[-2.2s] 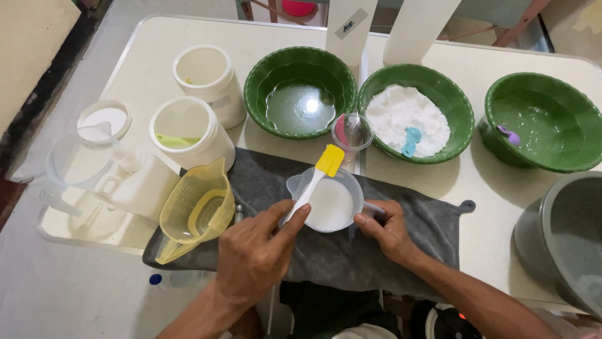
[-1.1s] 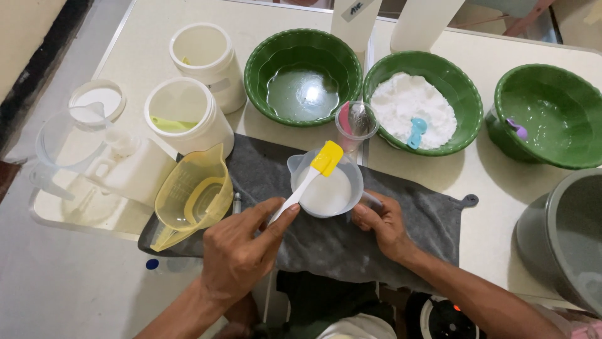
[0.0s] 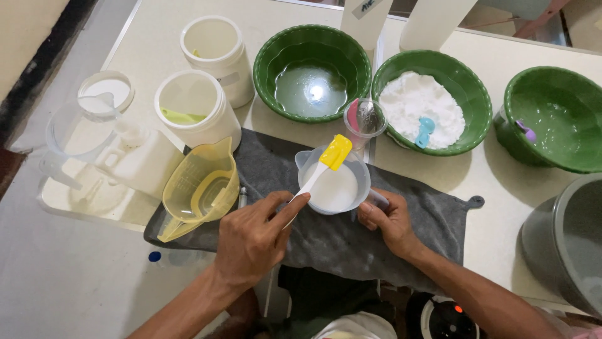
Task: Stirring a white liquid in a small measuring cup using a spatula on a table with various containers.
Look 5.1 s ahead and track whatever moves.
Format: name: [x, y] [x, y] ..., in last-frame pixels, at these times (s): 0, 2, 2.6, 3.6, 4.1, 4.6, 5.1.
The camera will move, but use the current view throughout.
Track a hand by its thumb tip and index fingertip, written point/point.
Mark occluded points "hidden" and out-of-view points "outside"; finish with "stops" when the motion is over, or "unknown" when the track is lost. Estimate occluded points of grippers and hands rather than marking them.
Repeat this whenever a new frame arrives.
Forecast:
right hand: [361, 204]/[364, 219] [426, 292]/[418, 291] outside/[422, 334] [382, 243]/[386, 215] [376, 231]/[385, 203] [376, 231]/[384, 205] [378, 224]/[382, 200]

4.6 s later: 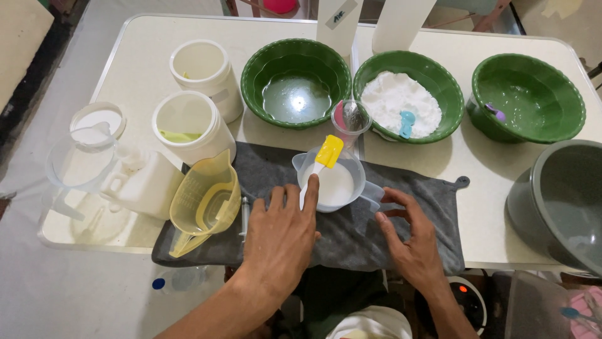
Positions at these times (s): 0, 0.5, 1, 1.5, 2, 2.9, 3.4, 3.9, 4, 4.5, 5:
yellow spatula with white handle: [313, 175] [313, 175] [313, 172] [302, 186] [337, 170] [338, 179] [339, 184] [338, 188] [338, 176] [338, 179] [341, 186]
left hand: [317, 233]/[313, 175] [299, 231]/[315, 175] [298, 209]/[311, 167] [292, 202]/[285, 200] [327, 170]/[338, 161] [334, 173]/[339, 167] [336, 171]/[339, 169] [336, 177]/[340, 170] [334, 172]/[341, 164] [334, 174]/[340, 166] [337, 177]/[344, 169]
right hand: [379, 216]/[383, 192] [380, 209]/[380, 188] [373, 196]/[368, 190] [366, 198]/[361, 203] stops

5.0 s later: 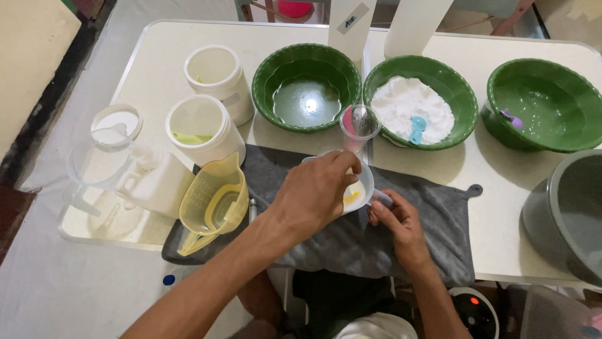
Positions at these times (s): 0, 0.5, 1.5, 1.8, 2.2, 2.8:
yellow spatula with white handle: [348, 189] [345, 192] [340, 190] [339, 193] [341, 178] hidden
left hand: [344, 181]/[352, 173] [346, 186]/[352, 179] [341, 173]/[346, 166] [339, 175]/[344, 165] [342, 174]/[349, 160] [324, 199]/[341, 197]
right hand: [377, 202]/[367, 204] [376, 202]/[366, 203] [376, 202]/[366, 203] [376, 203]/[365, 204] [380, 209]/[380, 193] outside

